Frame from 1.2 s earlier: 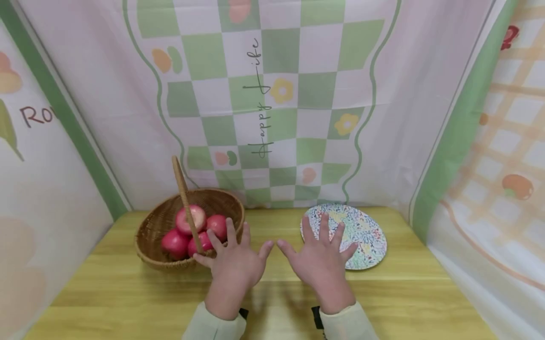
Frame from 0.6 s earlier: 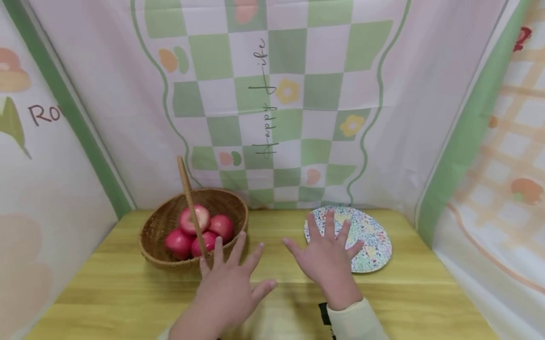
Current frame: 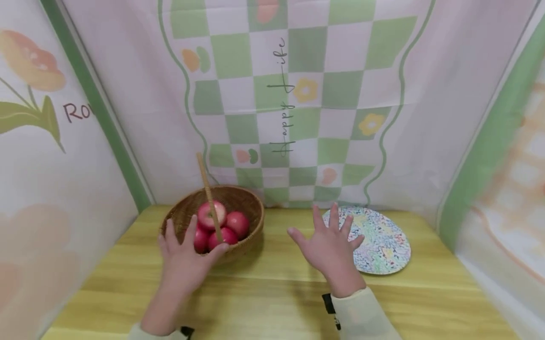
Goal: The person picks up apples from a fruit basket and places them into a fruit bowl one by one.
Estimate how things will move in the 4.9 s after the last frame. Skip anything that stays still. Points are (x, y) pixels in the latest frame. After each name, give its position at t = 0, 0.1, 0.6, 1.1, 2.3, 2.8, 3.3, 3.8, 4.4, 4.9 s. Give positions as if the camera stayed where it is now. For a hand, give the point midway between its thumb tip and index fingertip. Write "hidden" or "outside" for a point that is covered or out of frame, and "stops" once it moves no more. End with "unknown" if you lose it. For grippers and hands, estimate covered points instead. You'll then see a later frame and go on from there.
wicker basket with handle: (213, 225) (213, 225) (211, 224) (213, 224) (232, 221) (243, 223) (250, 228) (254, 230) (257, 231) (258, 232)
pale red apple: (212, 214) (212, 214) (212, 214) (212, 214) (212, 214) (212, 214) (212, 214) (212, 214) (212, 214) (255, 215)
left hand: (219, 228) (221, 227) (219, 222) (207, 228) (217, 229) (227, 231) (233, 233) (237, 236) (243, 238) (245, 239)
right hand: (314, 215) (310, 214) (304, 213) (300, 211) (297, 194) (291, 200) (284, 208) (277, 215) (271, 221) (267, 224)

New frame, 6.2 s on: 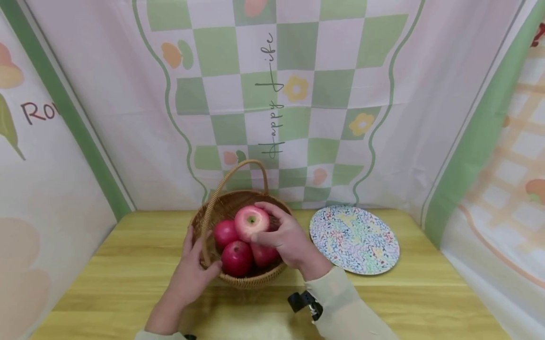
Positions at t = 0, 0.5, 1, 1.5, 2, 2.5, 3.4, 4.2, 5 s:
pale red apple: (252, 224) (267, 228) (320, 226) (368, 224) (371, 222) (371, 216) stops
right hand: (264, 221) (282, 223) (336, 221) (380, 216) (382, 216) (387, 212) (392, 183) (311, 180) (266, 234)

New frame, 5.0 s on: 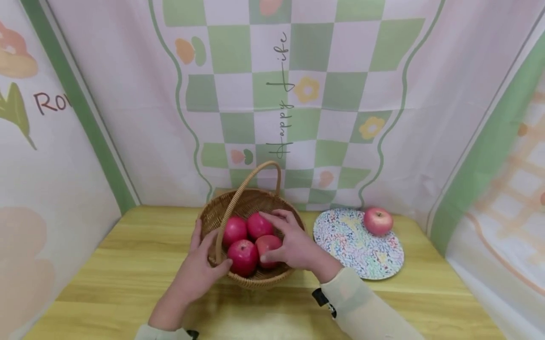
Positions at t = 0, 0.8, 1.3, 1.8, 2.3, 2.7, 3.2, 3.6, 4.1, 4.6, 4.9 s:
wicker basket with handle: (252, 237) (258, 239) (262, 240) (263, 240) (261, 239) (258, 238) (257, 238) (257, 239) (255, 239) (252, 238) (249, 238)
red apple: (269, 250) (270, 253) (270, 255) (270, 254) (270, 247) (272, 238) (274, 234) (276, 230) (277, 226) stops
left hand: (239, 243) (244, 246) (248, 249) (249, 249) (248, 248) (246, 247) (245, 247) (245, 248) (245, 247) (240, 247) (237, 245)
right hand: (271, 234) (272, 255) (273, 258) (274, 256) (276, 247) (277, 237) (280, 229) (284, 224) (287, 220) stops

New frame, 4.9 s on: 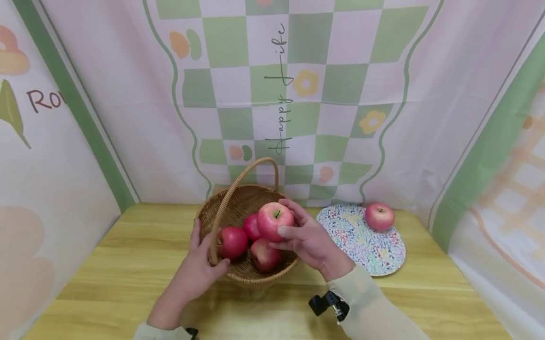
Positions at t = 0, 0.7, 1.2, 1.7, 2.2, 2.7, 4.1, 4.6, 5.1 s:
red apple: (276, 221) (304, 213) (342, 209) (351, 218) (346, 218) (343, 216) hidden hidden (346, 219)
right hand: (290, 215) (319, 207) (357, 200) (365, 208) (358, 210) (359, 210) (347, 194) (320, 179) (282, 201)

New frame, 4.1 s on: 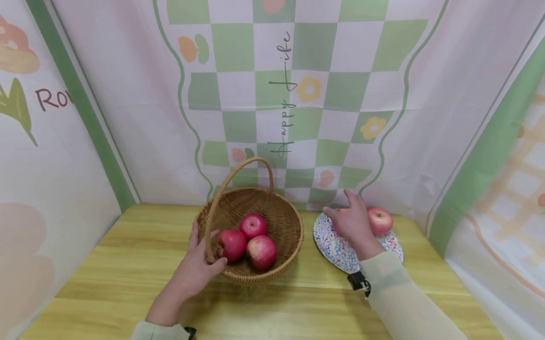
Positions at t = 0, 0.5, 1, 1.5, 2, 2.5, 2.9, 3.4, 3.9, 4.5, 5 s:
deep red apple: (261, 251) (261, 251) (261, 251) (261, 251) (261, 251) (264, 258) (266, 260) (266, 261) (266, 259) (269, 242) (273, 235)
right hand: (347, 198) (322, 182) (285, 203) (271, 230) (264, 252) (266, 262) (270, 265) (271, 261) (271, 261) (279, 235) (287, 227)

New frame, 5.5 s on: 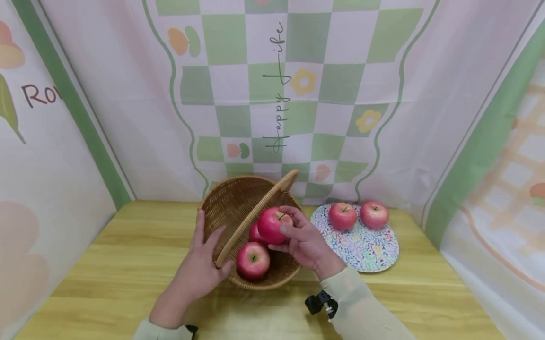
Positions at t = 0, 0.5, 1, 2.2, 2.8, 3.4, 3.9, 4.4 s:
wicker basket with handle: (252, 232) (245, 230) stops
deep red apple: (275, 226) (280, 220) (298, 220) (359, 245) (379, 242) (383, 239) stops
left hand: (240, 243) (235, 242) (231, 243) stops
right hand: (291, 218) (296, 213) (315, 214) (367, 239) (385, 238) (397, 230) (404, 228) (418, 200)

